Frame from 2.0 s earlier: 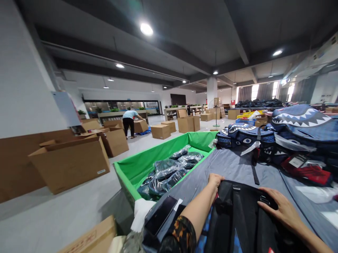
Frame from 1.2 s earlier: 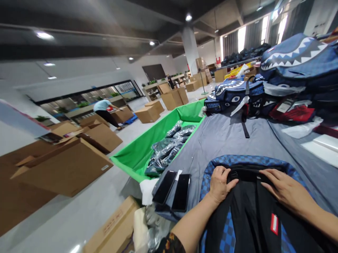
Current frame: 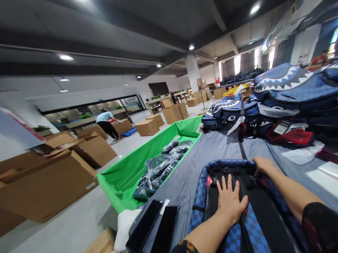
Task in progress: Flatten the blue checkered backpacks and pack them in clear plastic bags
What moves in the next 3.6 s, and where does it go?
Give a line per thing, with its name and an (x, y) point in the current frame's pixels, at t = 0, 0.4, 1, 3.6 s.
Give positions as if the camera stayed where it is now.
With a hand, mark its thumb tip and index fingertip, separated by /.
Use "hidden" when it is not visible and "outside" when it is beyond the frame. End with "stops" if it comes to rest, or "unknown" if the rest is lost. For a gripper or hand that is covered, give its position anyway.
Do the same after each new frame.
blue checkered backpack: (240, 214) (247, 231) (244, 224) (252, 246)
left hand: (250, 197)/(239, 181) (247, 192)/(239, 180) outside outside/(256, 215)
right hand: (259, 175)/(253, 166) (256, 223)/(253, 201) (252, 222)/(249, 218) outside

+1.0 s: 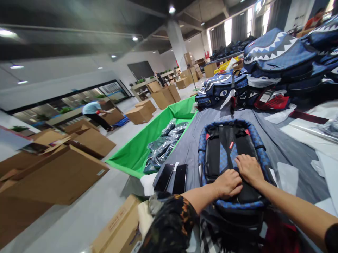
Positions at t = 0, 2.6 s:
blue checkered backpack: (232, 163) (237, 172)
left hand: (244, 189)/(240, 183) (247, 177)/(240, 157)
right hand: (237, 161)/(236, 160) (330, 108)/(333, 120)

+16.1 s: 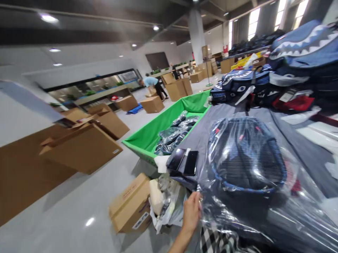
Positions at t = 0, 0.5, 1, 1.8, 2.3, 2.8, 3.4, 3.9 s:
blue checkered backpack: (245, 155) (245, 155) (245, 155) (250, 155) (245, 154) (248, 156) (251, 157) (247, 155)
clear plastic bag: (251, 176) (252, 181) (252, 166) (255, 166) (248, 166) (248, 165) (249, 165) (251, 164)
left hand: (201, 190)/(202, 199) (196, 208)/(201, 205) (198, 178)/(203, 183) (244, 188)/(241, 188) (243, 185)/(239, 187) (250, 185)/(237, 186) (251, 186)/(237, 188) (245, 183)/(240, 186)

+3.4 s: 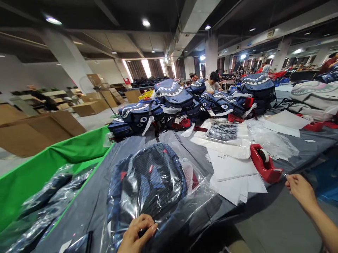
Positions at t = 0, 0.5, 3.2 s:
clear plastic bag: (154, 198) (157, 195) (160, 193)
strip of clear tape: (285, 176) (179, 203) hidden
left hand: (156, 224)/(150, 237) (156, 222)/(153, 231) (124, 251)/outside
right hand: (281, 172)/(284, 175) (185, 214)/(197, 209) unknown

